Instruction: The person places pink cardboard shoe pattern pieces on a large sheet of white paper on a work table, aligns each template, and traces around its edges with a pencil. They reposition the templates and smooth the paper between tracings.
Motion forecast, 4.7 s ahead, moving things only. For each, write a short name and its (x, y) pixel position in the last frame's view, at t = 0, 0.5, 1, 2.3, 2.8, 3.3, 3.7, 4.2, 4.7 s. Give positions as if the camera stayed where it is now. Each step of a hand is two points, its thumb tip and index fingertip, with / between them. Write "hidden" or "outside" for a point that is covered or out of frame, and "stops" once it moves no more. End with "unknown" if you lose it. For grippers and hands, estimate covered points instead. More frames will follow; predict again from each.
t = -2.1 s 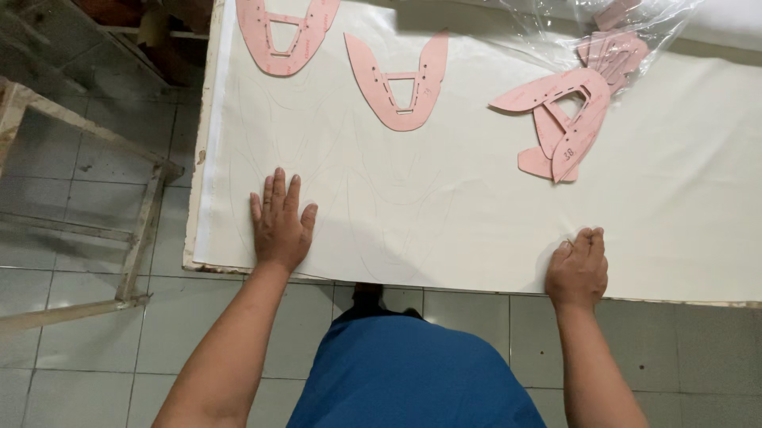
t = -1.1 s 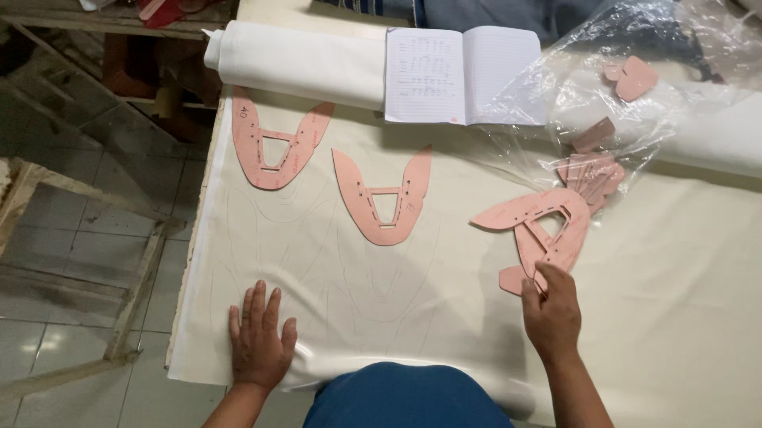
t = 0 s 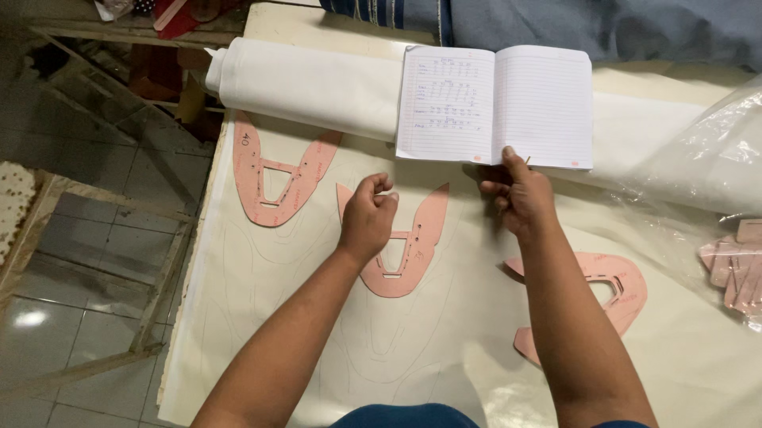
large white sheet: (458, 297) (460, 283) (475, 255) (451, 266) (444, 294) (441, 297) (437, 299) (444, 310) (450, 310)
roll of white material: (387, 101) (415, 72) (418, 42) (537, 131) (537, 131) (537, 131) (537, 131) (537, 131) hidden
open lined notebook: (494, 106) (603, 139) (578, 66) (551, 77) (551, 77) (551, 77) (551, 77) hidden hidden
thin yellow pencil: (526, 160) (606, 216) (595, 81) hidden hidden hidden hidden hidden hidden
left hand: (392, 195)/(385, 179) (430, 112)/(402, 55) (422, 75)/(422, 47) (307, 240)/(277, 210) (283, 370)/(263, 345) (196, 401)/(156, 403) (236, 406)/(245, 396) (306, 399)/(282, 372) (311, 372)/(291, 343)
right hand: (510, 153)/(500, 165) (572, 201)/(573, 201) (565, 64)/(562, 66) (486, 143)/(489, 137) (475, 363)/(478, 335) (473, 359)/(478, 327) (474, 357)/(480, 326) (475, 364)/(481, 333) (517, 369)/(523, 350)

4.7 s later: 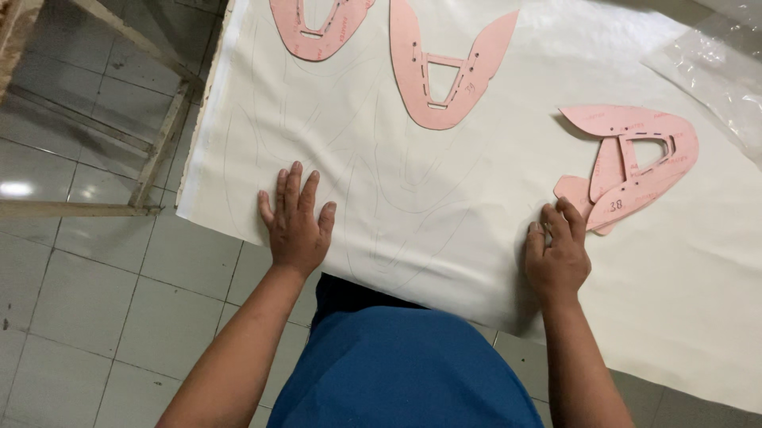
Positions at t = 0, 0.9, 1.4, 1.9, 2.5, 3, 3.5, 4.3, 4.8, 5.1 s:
large white sheet: (476, 172) (463, 180) (469, 186) (463, 189) (463, 190) (462, 170) stops
thin yellow pencil: hidden hidden (450, 285) (413, 286) (416, 287) (447, 215) (433, 216) (483, 101) (476, 135) (472, 130)
pink U-shaped shoe template, size 39: (443, 80) (443, 80) (443, 80) (443, 80) (443, 80) (443, 80) (443, 80) (450, 55) (459, 10) (459, 10)
left hand: (331, 206)/(313, 175) (331, 208)/(312, 178) (357, 291)/(355, 310) (365, 270)/(381, 277) (363, 272)/(380, 278) (310, 223)/(317, 222) (257, 170)/(218, 146) (259, 173)/(220, 147) stops
right hand: (536, 227)/(546, 210) (537, 224)/(546, 209) (427, 280)/(423, 272) (394, 286)/(396, 280) (393, 291)/(395, 287) (428, 211)/(434, 205) (412, 211)/(419, 209) (459, 96)/(466, 96) (455, 135)/(459, 128) (451, 129)/(455, 127)

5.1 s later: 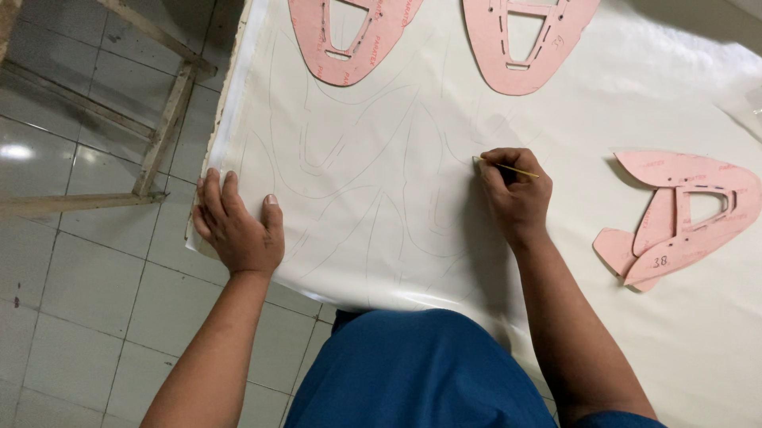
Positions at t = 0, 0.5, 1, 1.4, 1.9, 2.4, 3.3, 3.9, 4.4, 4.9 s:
large white sheet: (488, 196) (488, 196) (488, 196) (516, 206) (535, 214) (554, 243) (552, 221) (571, 225) (590, 252) (590, 252)
thin yellow pencil: (510, 168) (557, 135) (533, 175) hidden hidden hidden hidden hidden hidden hidden
pink U-shaped shoe template, size 38: (697, 207) (697, 207) (697, 207) (697, 207) (697, 207) (697, 207) (697, 207) (697, 207) (721, 179) outside
left hand: (271, 202)/(230, 175) (273, 201)/(231, 173) (273, 197)/(231, 171) (270, 193)/(231, 167) (321, 210)/(280, 164) (459, 228)/(446, 183) (538, 162)/(542, 115) (533, 177)/(549, 130) (447, 291)/(441, 252) (446, 287)/(444, 259)
right hand: (486, 164)/(490, 162) (536, 118)/(534, 104) (520, 159)/(521, 134) (578, 318)/(582, 290) (668, 363)/(686, 349) (722, 315)/(759, 298) (739, 227)/outside (740, 215)/outside (664, 195)/(733, 206) (728, 246)/(737, 246)

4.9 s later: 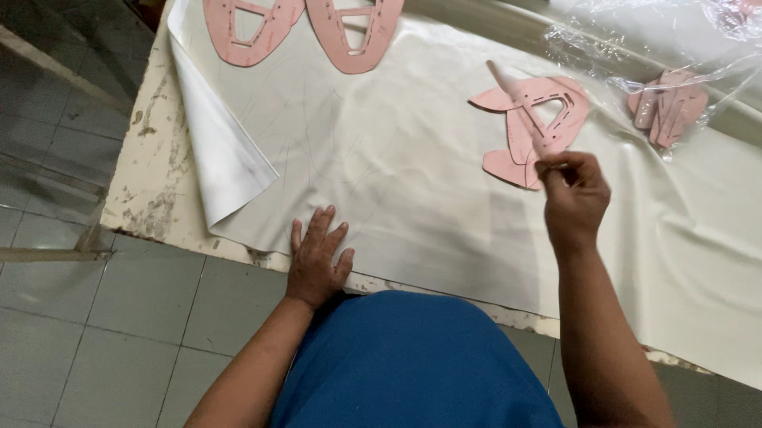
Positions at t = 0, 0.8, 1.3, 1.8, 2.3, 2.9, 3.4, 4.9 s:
pink U-shaped shoe template, size 38: (524, 113) (435, 245) stops
left hand: (349, 252)/(344, 227) (397, 257)/(398, 222) (399, 260)/(398, 229) (407, 269)/(402, 227) (406, 264)/(401, 227) (409, 272)/(400, 225) stops
right hand: (546, 167)/(550, 164) (467, 249)/(492, 226) (475, 251)/(493, 227) stops

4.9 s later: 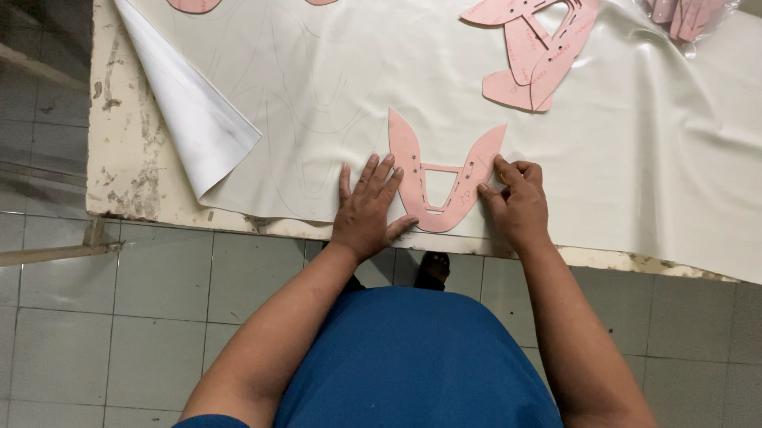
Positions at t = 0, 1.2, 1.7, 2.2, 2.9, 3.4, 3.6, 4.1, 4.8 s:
thin yellow pencil: hidden hidden hidden hidden hidden (434, 165) (437, 165) (440, 166) (449, 209)
left hand: (415, 220)/(398, 171) (427, 218)/(420, 187) (438, 231)/(437, 201) (425, 186)/(413, 169) (421, 204)/(416, 179) (418, 197)/(417, 168) (415, 197)/(415, 169) stops
right hand: (482, 189)/(497, 159) (446, 149)/(445, 142) (402, 177)/(401, 180) (397, 115)/(395, 120) (403, 104)/(402, 106) (437, 162)/(438, 163) (439, 163)/(439, 162) (443, 167)/(444, 164) (452, 211)/(453, 208)

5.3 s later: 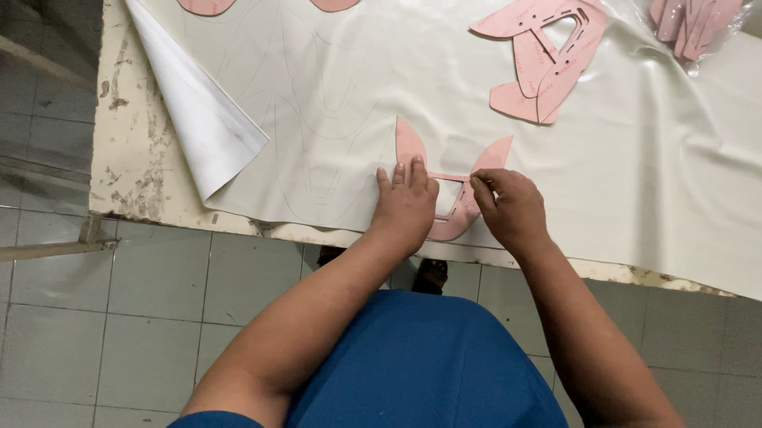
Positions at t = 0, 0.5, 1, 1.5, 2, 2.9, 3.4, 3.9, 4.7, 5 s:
thin yellow pencil: (477, 178) (491, 176) (521, 133) (532, 132) (473, 231) (430, 233) (422, 226) hidden hidden hidden
left hand: (423, 205)/(426, 178) (422, 215)/(444, 174) (424, 210)/(443, 173) (424, 208)/(443, 172) (424, 205)/(443, 174) (412, 200)/(418, 184) (412, 207)/(419, 175) (416, 204)/(417, 183) (453, 232)/(448, 217) (446, 218)/(441, 202)
right hand: (474, 182)/(477, 178) (481, 176)/(481, 173) (510, 133)/(511, 134) (525, 130)/(528, 131) (472, 237)/(470, 230) (431, 244)/(430, 236) (428, 233)/(423, 223) (482, 237)/(483, 230) (413, 180)/(411, 181) (407, 126)/(405, 132)

